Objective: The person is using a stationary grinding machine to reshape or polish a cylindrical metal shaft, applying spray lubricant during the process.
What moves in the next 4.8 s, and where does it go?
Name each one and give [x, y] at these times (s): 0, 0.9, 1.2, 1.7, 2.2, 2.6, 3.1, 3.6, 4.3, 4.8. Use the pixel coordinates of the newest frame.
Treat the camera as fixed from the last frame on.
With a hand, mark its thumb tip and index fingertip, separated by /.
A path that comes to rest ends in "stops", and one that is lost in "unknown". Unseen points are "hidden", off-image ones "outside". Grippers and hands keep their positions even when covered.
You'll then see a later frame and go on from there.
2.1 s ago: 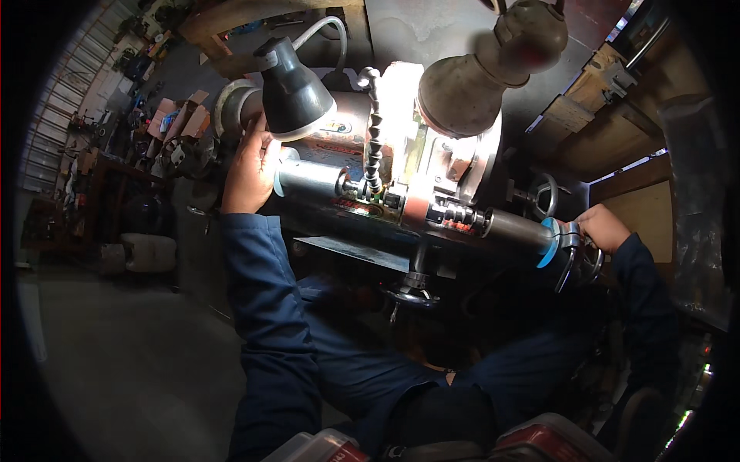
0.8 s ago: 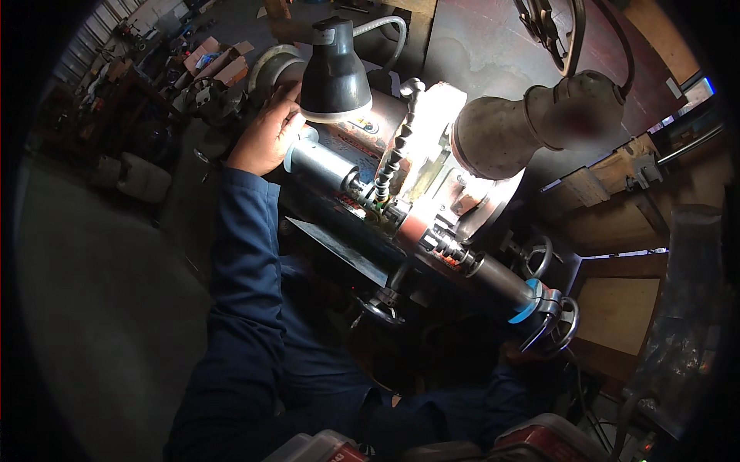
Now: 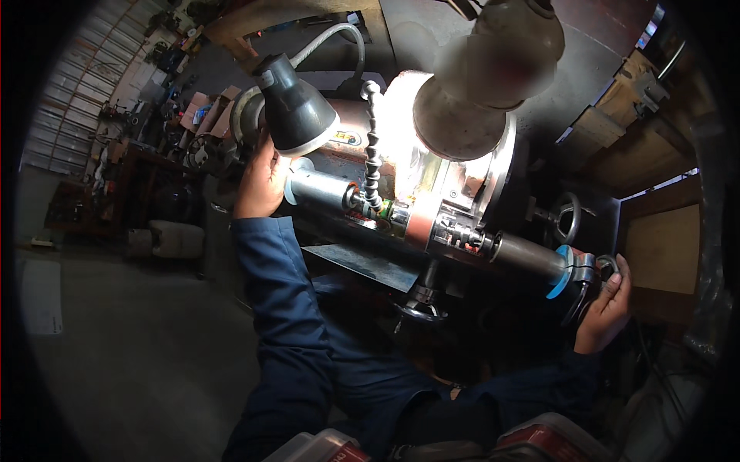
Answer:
left hand: [289, 153]/[283, 124] [286, 154]/[286, 139] [286, 149]/[288, 146] [285, 150]/[289, 144] [287, 152]/[287, 134] [283, 150]/[285, 141] stops
right hand: [618, 276]/[618, 258] [614, 260]/[610, 250] [617, 275]/[615, 258] [618, 297]/[622, 272] [617, 272]/[615, 256] [607, 311]/[616, 291] [588, 316]/[611, 308] [588, 308]/[618, 301] [617, 291]/[620, 268] [595, 320]/[611, 303]

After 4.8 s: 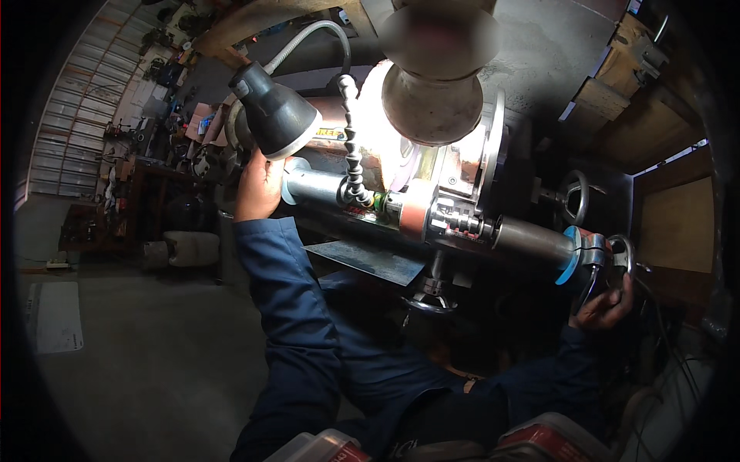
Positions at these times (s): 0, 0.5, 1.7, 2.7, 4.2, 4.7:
chrome spindle handwheel: [621, 264] [616, 258] [616, 264] [615, 263] [622, 250] [625, 266]
metal camshaft: [458, 221] [458, 219] [446, 210] [468, 226] [469, 206] [494, 209]
left hand: [280, 150]/[283, 143] [279, 152]/[277, 133] [450, 315]/[428, 271] [422, 303]/[430, 268] [309, 264]/[318, 238] [289, 149]/[283, 149]
right hand: [609, 307]/[625, 287] [629, 243]/[625, 230] [582, 272]/[620, 283] [622, 256]/[626, 235] [630, 226]/[633, 211] [638, 254]/[643, 234]

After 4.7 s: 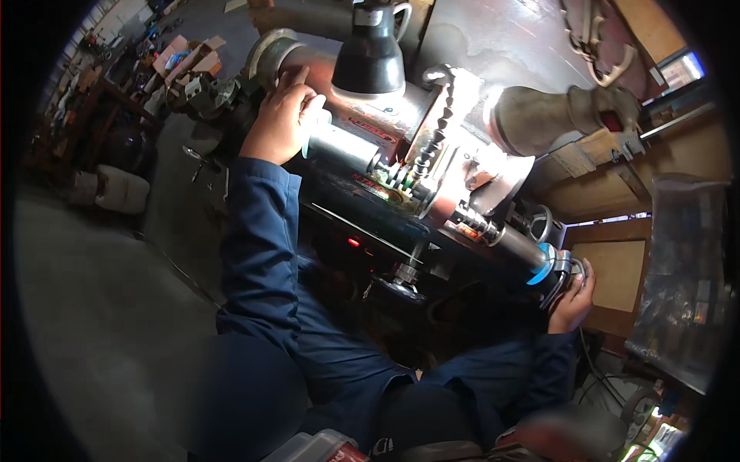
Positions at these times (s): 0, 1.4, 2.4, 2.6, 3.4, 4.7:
metal camshaft: [469, 218] [504, 231] [491, 224] [488, 222] [499, 228] [444, 223]
left hand: [315, 101]/[306, 98] [316, 112]/[304, 103] [312, 112]/[305, 103] [312, 113]/[305, 102] [315, 111]/[305, 103] [296, 112]/[287, 104]
right hand: [585, 275]/[589, 262] [576, 258]/[569, 256] [579, 290]/[593, 277] [582, 280]/[587, 264] [578, 250]/[570, 255] [560, 267]/[554, 268]

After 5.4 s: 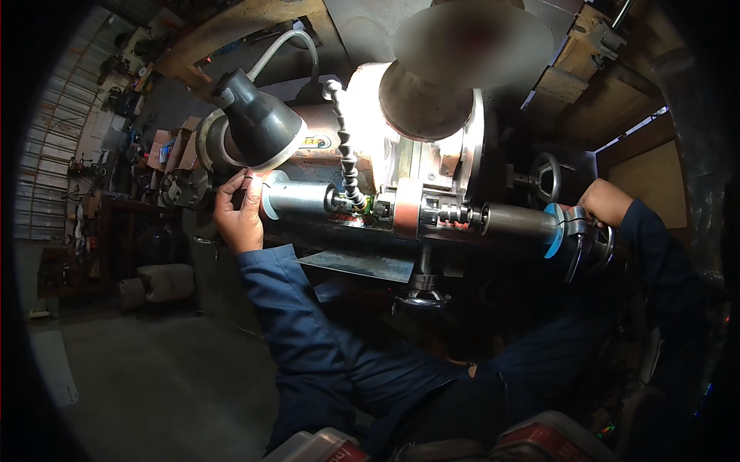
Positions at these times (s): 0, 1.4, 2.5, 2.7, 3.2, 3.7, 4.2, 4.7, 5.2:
right hand: [591, 219]/[586, 222] [609, 228]/[606, 208] [584, 220]/[582, 223] [586, 214]/[584, 219] [607, 223]/[603, 202] [590, 257]/[609, 242] [608, 223]/[605, 201] [593, 258]/[614, 239] [586, 260]/[609, 256]

